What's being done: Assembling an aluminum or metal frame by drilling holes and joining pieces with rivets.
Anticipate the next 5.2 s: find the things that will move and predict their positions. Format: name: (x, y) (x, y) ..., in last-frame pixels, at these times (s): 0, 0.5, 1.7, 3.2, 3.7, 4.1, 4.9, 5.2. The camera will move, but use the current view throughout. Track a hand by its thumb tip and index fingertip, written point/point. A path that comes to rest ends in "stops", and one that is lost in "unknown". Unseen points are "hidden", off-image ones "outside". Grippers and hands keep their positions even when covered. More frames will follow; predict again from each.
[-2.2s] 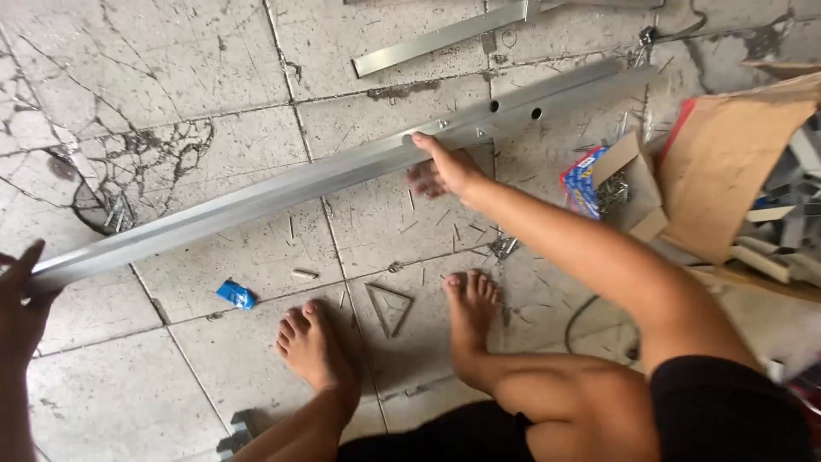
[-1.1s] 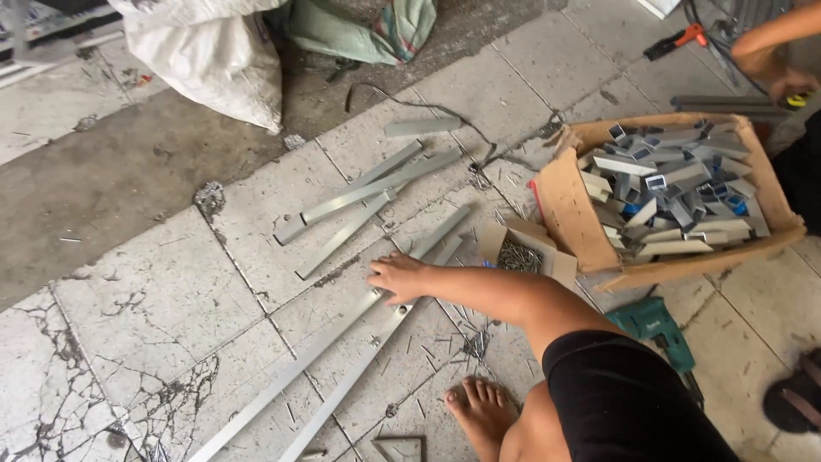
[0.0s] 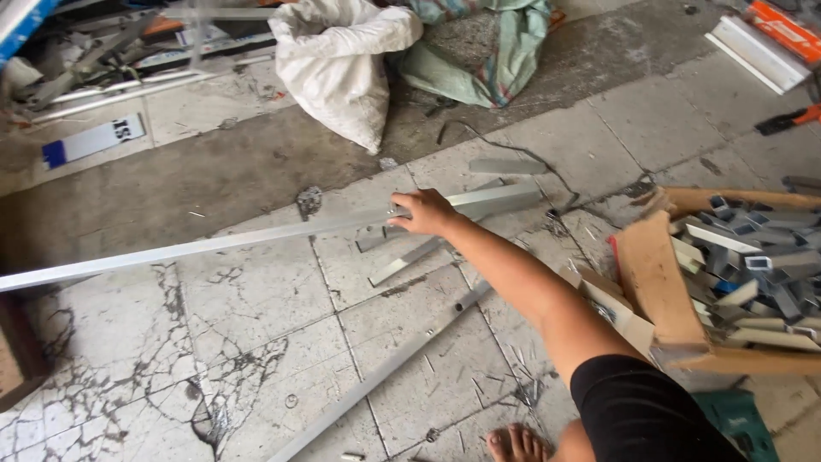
long aluminum bar with blue T-foot: (257, 236) (201, 215) (473, 228) stops
long aluminum bar with blue T-foot: (375, 402) (353, 420) outside (381, 410) (391, 455) (395, 435) (382, 436) (398, 392)
short aluminum crossbar: (468, 209) (468, 209) (490, 246) (590, 344) (600, 346) (602, 356) (595, 333) (594, 336)
right hand: (393, 222)/(398, 207) (376, 189)/(369, 175) (478, 272)/(447, 255) (610, 417)/(608, 400) (620, 423)/(621, 409) (621, 425)/(628, 413) (620, 399)/(626, 385) (617, 403)/(621, 391)

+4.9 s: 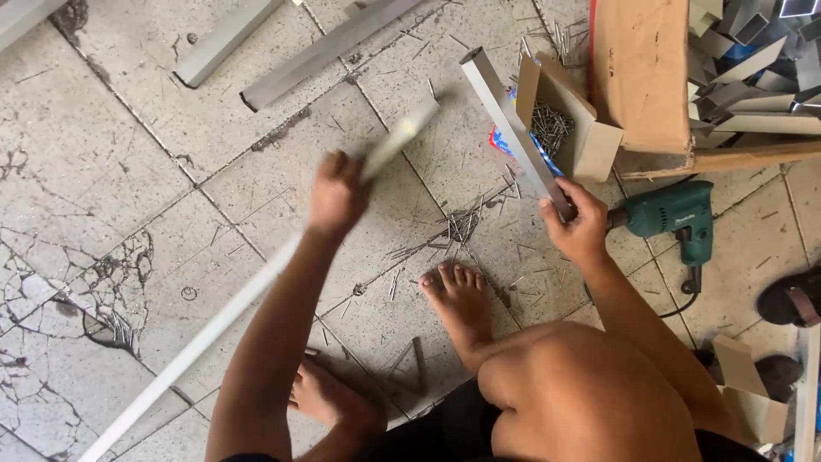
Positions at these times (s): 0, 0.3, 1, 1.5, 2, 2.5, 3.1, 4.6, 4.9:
long aluminum bar with blue T-foot: (244, 298) (256, 243) (264, 302) (260, 301) (253, 298) (235, 308) (197, 298) (284, 252) (284, 252)
short aluminum crossbar: (516, 135) (516, 140) (477, 117) (455, 98) (439, 82) (400, 123) (356, 121) (398, 144) (386, 138)
teal electric drill: (672, 214) (672, 214) (672, 214) (672, 214) (672, 214) (672, 214) (672, 214) (672, 214) (686, 192)
left hand: (375, 173)/(367, 159) (383, 96)/(374, 77) (384, 212)/(379, 200) (378, 203)/(370, 190) (359, 205)/(351, 190) (343, 217)/(334, 205) (288, 193)/(280, 185) (393, 160)/(401, 132) (394, 178)/(400, 122)
right hand: (542, 201)/(555, 182) (538, 206)/(547, 189) (487, 162)/(492, 143) (479, 137)/(480, 125) (466, 119)/(468, 107) (427, 166)/(421, 156) (383, 158)/(369, 121) (678, 230)/(693, 211) (687, 221)/(714, 193)

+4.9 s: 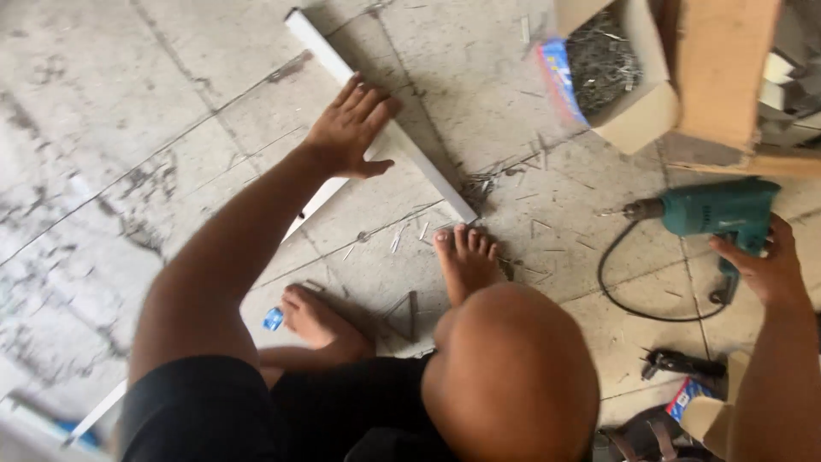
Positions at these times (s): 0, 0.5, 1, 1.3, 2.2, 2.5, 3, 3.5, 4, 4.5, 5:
long aluminum bar with blue T-foot: (301, 216) (301, 216) (234, 233) (243, 237) (232, 233) (233, 234) (230, 227) (237, 225) (235, 227) (235, 221) (232, 220)
short aluminum crossbar: (381, 115) (371, 111) (326, 84) (327, 78) (320, 81) (323, 82) (324, 83) (328, 87) stops
teal electric drill: (721, 212) (667, 237) (113, 125) outside (174, 113) (202, 118) (197, 124) (198, 143) (214, 160) (235, 171) (247, 176)
left hand: (387, 161)/(397, 100) (321, 172)/(346, 85) (324, 135)/(342, 86) (332, 137)/(347, 88) stops
right hand: (720, 246)/(758, 217) (703, 276)/(696, 256) (470, 270)/(487, 179) (385, 246)/(335, 164) (378, 254)/(338, 178) (380, 253)/(346, 175) (282, 261)/(303, 167) (328, 237)/(268, 184) (317, 233)/(258, 182) (320, 230)/(259, 183) (312, 224)/(251, 177)

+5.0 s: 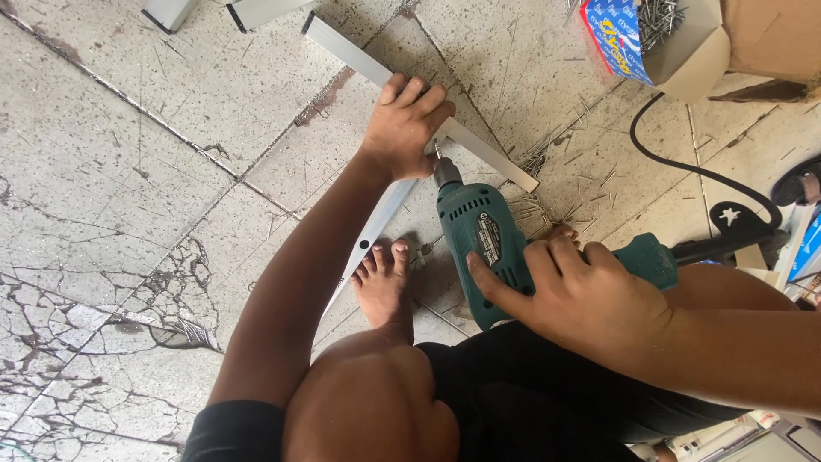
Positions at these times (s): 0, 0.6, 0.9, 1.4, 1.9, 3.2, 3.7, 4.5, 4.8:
long aluminum bar with blue T-foot: (353, 263) (364, 259) (361, 266) (361, 207) stops
short aluminum crossbar: (421, 103) (433, 108) (437, 120) (405, 115) stops
teal electric drill: (488, 253) (488, 236) (523, 232) (670, 193) (689, 168) stops
black hand riveter with yellow grips: (749, 262) (749, 262) (749, 262) (749, 262) (749, 262) (465, 213) (463, 198) (437, 195) (452, 110)
left hand: (439, 154)/(449, 106) (441, 158)/(460, 107) (451, 152)/(461, 118) (474, 176)/(487, 117) (473, 204)/(478, 190) (500, 247)/(483, 228) (474, 227)/(457, 207) (444, 216)/(423, 205) (489, 127)/(467, 115)
right hand: (545, 274)/(475, 247) (531, 265)/(476, 231) (566, 244)/(510, 212) (681, 235)/(679, 208) (713, 292)/(719, 258) outside outside (497, 159)/(509, 166) (525, 201)/(480, 94)

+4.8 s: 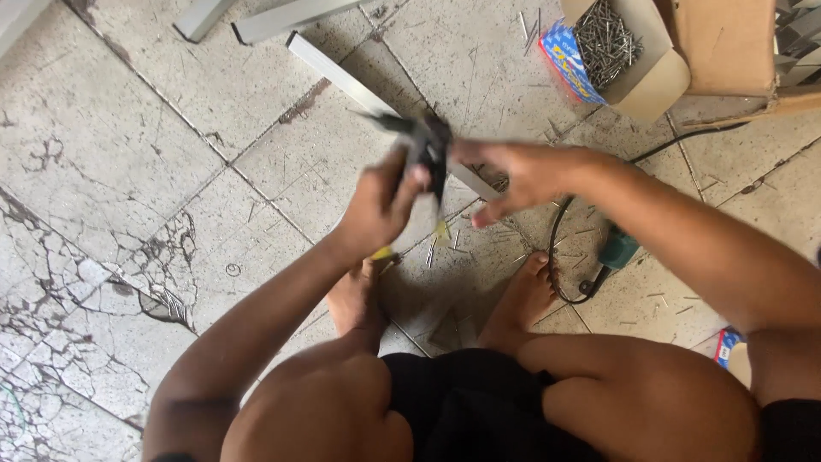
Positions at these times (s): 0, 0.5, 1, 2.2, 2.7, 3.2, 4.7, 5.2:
long aluminum bar with blue T-foot: (356, 239) (356, 239) (345, 272) (369, 263) (363, 265) (377, 252) (434, 191) (314, 272)
short aluminum crossbar: (391, 118) (391, 118) (399, 125) (432, 147) (431, 141) (427, 137) (407, 141) (407, 141)
black hand riveter with yellow grips: (427, 160) (500, 194) (498, 212) (440, 204) (442, 191) (433, 191) (549, 251) (696, 274)
left hand: (432, 168)/(427, 162) (412, 167)/(384, 127) (416, 161)/(428, 133) (452, 216)/(464, 196) (459, 201)/(470, 180) (458, 203)/(471, 183) (449, 205)/(455, 145) (395, 213)/(388, 159)
right hand: (466, 228)/(444, 148) (513, 225)/(511, 212) (495, 243)/(512, 203) (507, 241)/(513, 227) (514, 227)/(522, 220) (510, 234)/(521, 224) (651, 343)/(662, 329) (692, 313)/(704, 317)

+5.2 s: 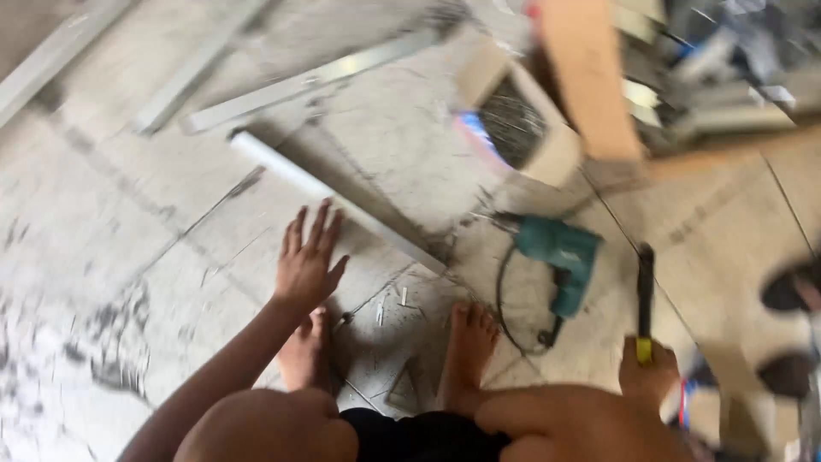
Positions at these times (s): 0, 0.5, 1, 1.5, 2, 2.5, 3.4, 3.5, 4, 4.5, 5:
long aluminum bar with blue T-foot: (58, 54) (58, 54) (58, 54) (58, 54) outside outside (205, 435) (196, 421) (159, 450) stops
long aluminum bar with blue T-foot: (265, 318) (112, 425) (134, 456) outside outside outside outside outside outside outside outside
short aluminum crossbar: (339, 201) (339, 201) (366, 198) (226, 217) (117, 260) (117, 260) (117, 260) (117, 260) (117, 260) (128, 256) (120, 260)
left hand: (347, 259)/(338, 211) (219, 361)/(196, 328) (229, 367)/(223, 350) (33, 391)/(18, 369) (28, 128)/outside (27, 103)/(4, 79) (230, 415)/(225, 397) (220, 420)/(199, 399) (305, 268)/(288, 247) (158, 246)/(95, 238) (165, 270)/(120, 259)
right hand: (629, 340)/(640, 343) (503, 261)/(484, 247) (409, 231)/(410, 199) (258, 268)/(252, 239) (411, 258)/(397, 241) (526, 213)/(509, 193) (420, 241)/(393, 226) (425, 232)/(397, 212) (456, 202)/(444, 185) (278, 161)/(246, 146) (93, 147)/(75, 138)

